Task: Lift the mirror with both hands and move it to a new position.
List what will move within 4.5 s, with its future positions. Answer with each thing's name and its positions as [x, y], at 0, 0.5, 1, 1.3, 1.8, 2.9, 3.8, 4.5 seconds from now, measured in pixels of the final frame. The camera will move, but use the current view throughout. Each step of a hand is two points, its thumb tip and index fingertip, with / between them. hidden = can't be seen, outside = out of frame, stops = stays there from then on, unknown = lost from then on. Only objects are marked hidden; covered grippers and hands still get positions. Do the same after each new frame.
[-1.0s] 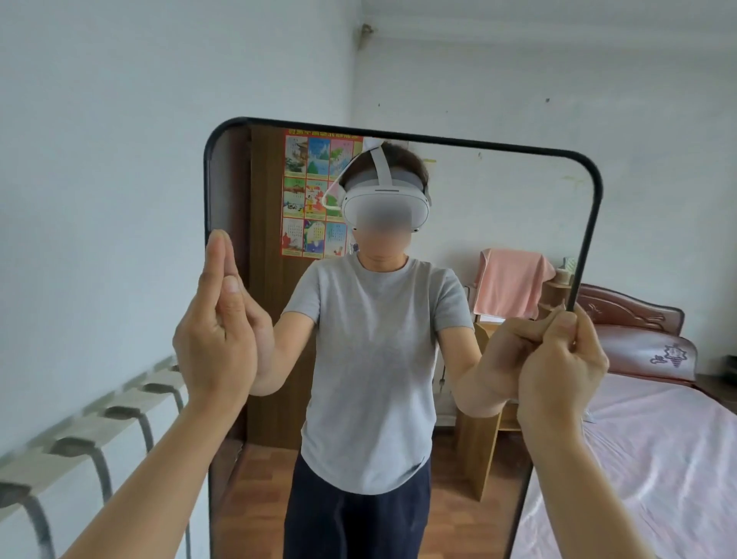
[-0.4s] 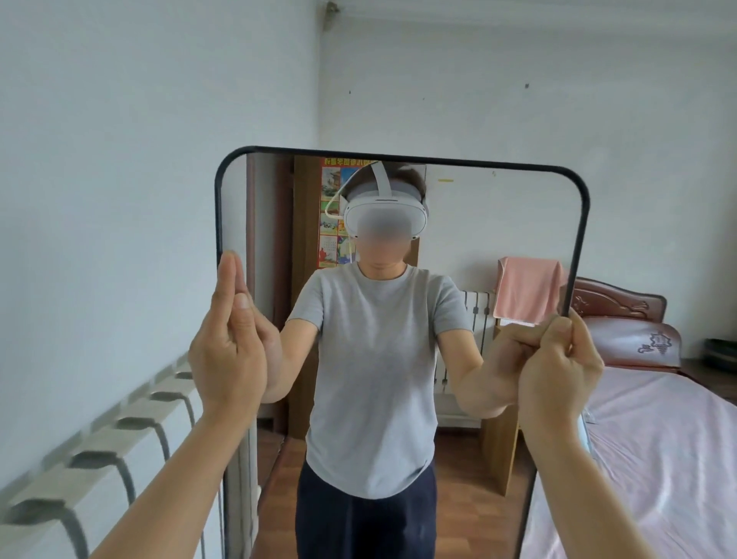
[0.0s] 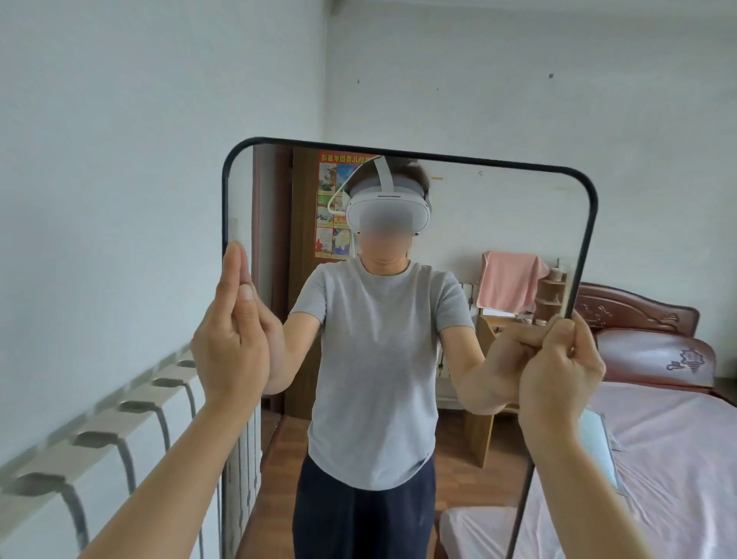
black-framed full-length mirror: [389, 361] [372, 310] [375, 283] [379, 273] [378, 264] [379, 249] stops
left hand: [242, 287]/[228, 247] [283, 269]/[274, 246] [313, 253]/[307, 235] [327, 247]/[324, 233] [336, 243]/[332, 232] [350, 234]/[347, 227] [354, 230]/[354, 223] [356, 232]/[355, 225]
right hand: [566, 322]/[554, 320] [483, 286]/[475, 282] [455, 269]/[449, 266] [447, 261]/[446, 256] [430, 251]/[426, 251] [416, 241]/[413, 241] [411, 237]/[408, 237] [409, 238]/[407, 238]

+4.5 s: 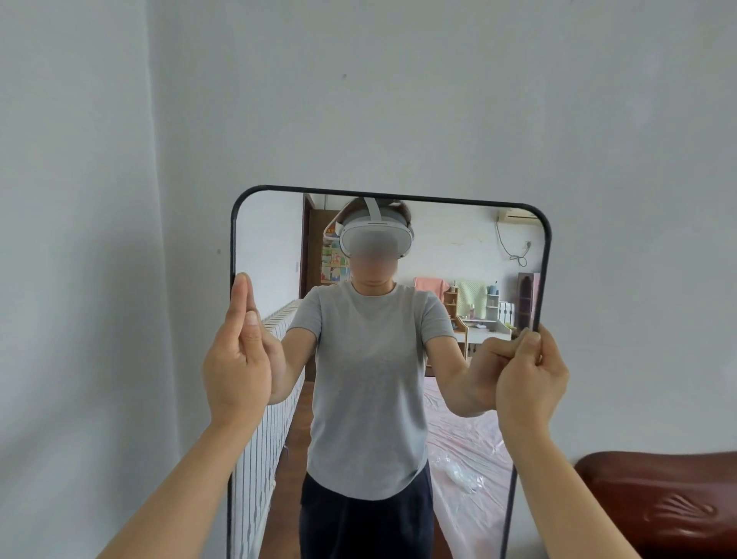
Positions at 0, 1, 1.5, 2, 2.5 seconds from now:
black-framed full-length mirror: [379, 382] [376, 358] [375, 350] [376, 352] [374, 358]
left hand: [249, 314]/[243, 278] [283, 295]/[278, 269] [298, 294]/[291, 271] [305, 295]/[291, 268] [298, 297]/[285, 274]
right hand: [535, 336]/[522, 334] [489, 312]/[486, 301] [470, 307]/[461, 305] [471, 309]/[458, 317] [471, 311]/[476, 306]

